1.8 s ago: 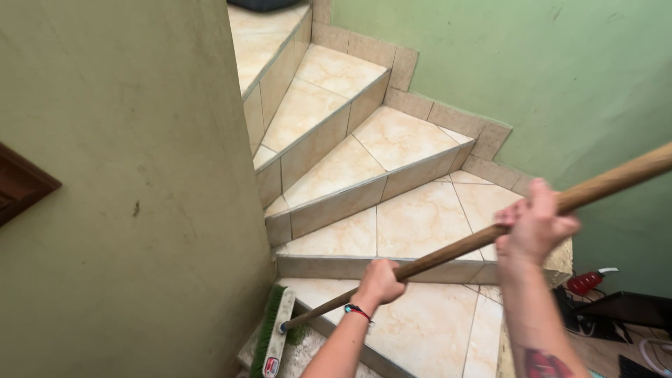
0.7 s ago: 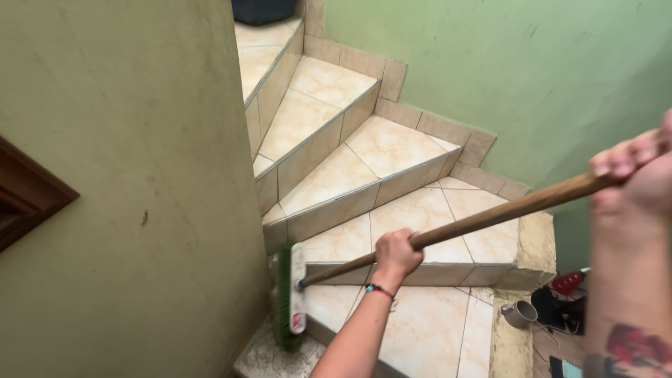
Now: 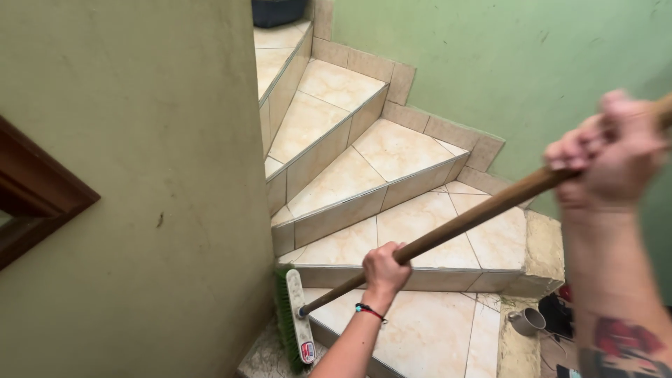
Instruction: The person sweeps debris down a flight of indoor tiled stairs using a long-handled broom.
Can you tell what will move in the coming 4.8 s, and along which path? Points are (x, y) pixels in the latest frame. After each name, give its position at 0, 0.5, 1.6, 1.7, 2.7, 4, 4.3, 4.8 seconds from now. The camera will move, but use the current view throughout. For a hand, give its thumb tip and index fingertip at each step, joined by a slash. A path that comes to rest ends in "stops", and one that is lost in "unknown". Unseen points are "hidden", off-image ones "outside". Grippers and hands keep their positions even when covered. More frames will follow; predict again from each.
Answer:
wooden-handled broom with green bristles: (436, 237) (474, 256) (528, 267) (526, 269) (599, 276) (517, 243) (488, 231) (496, 236)
left hand: (403, 243)/(399, 255) (445, 270)/(443, 272) (518, 317)/(504, 318) (502, 312)/(490, 312) (542, 313)/(533, 315) (501, 284)/(496, 284) (493, 274)/(482, 285) (504, 273)/(492, 284)
right hand: (616, 99)/(608, 133) outside (555, 179)/(563, 212) (576, 172)/(583, 205) outside (488, 266)/(504, 263) (498, 314)/(496, 315) (492, 333)/(493, 336)

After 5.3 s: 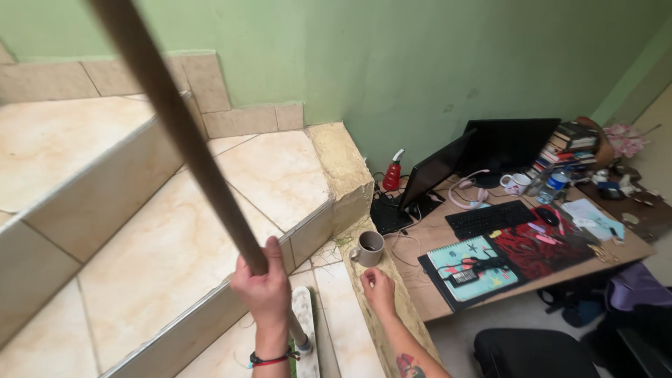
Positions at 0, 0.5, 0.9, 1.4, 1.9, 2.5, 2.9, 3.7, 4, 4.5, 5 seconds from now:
wooden-handled broom with green bristles: (229, 210) (308, 215) (293, 214) (298, 207) (334, 184) outside hidden outside outside outside hidden
gray mug: (369, 249) (372, 253) (321, 223) (273, 214) (264, 211) stops
left hand: (272, 239)/(272, 259) (325, 234)/(322, 249) (314, 244)/(312, 252) (313, 250)/(311, 263) (326, 255)/(322, 258) (338, 249)/(322, 265) (321, 281)/(312, 298) (239, 331)/(228, 326) outside/(196, 366) outside outside
right hand: (361, 275)/(366, 273) (371, 265)/(376, 256) (323, 240)/(326, 234) (298, 241)/(293, 215) (346, 212)/(331, 218) unknown

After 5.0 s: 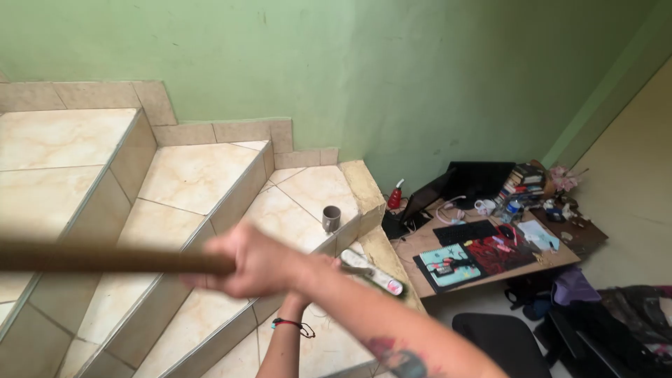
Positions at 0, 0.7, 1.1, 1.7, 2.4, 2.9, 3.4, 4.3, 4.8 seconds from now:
wooden-handled broom with green bristles: (278, 268) (276, 286) (334, 324) outside outside outside outside outside outside
left hand: (340, 270)/(334, 269) (323, 276)/(317, 273) (359, 290)/(350, 284) outside outside outside outside outside outside
right hand: (193, 294)/(214, 288) (239, 311)/(252, 303) outside outside outside outside outside outside outside

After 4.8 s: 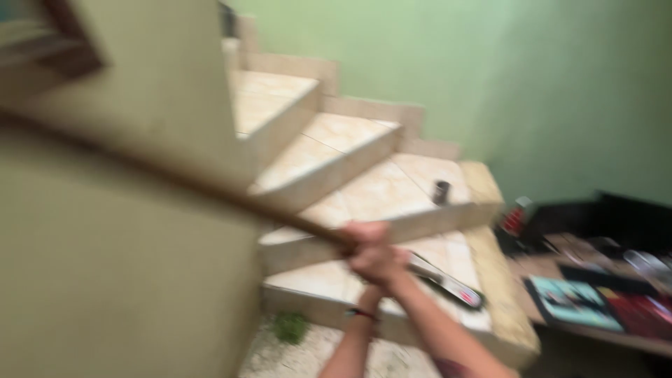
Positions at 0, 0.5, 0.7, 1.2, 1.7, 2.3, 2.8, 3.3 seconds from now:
wooden-handled broom with green bristles: (346, 244) (321, 261) (284, 273) (282, 291) (271, 288) (310, 257) (430, 355) (427, 297)
left hand: (408, 251)/(398, 242) (399, 268)/(390, 247) (359, 252)/(357, 234) (329, 281)/(323, 279) (317, 284)/(313, 280) (343, 270)/(341, 260) (425, 328)/(418, 326) (409, 279)/(403, 268)
right hand: (346, 250)/(341, 244) (237, 263)/(250, 264) (163, 299)/(186, 299) (119, 318)/(190, 337) (106, 320)/(168, 339) (283, 276)/(295, 277) outside (437, 340)/(451, 342)

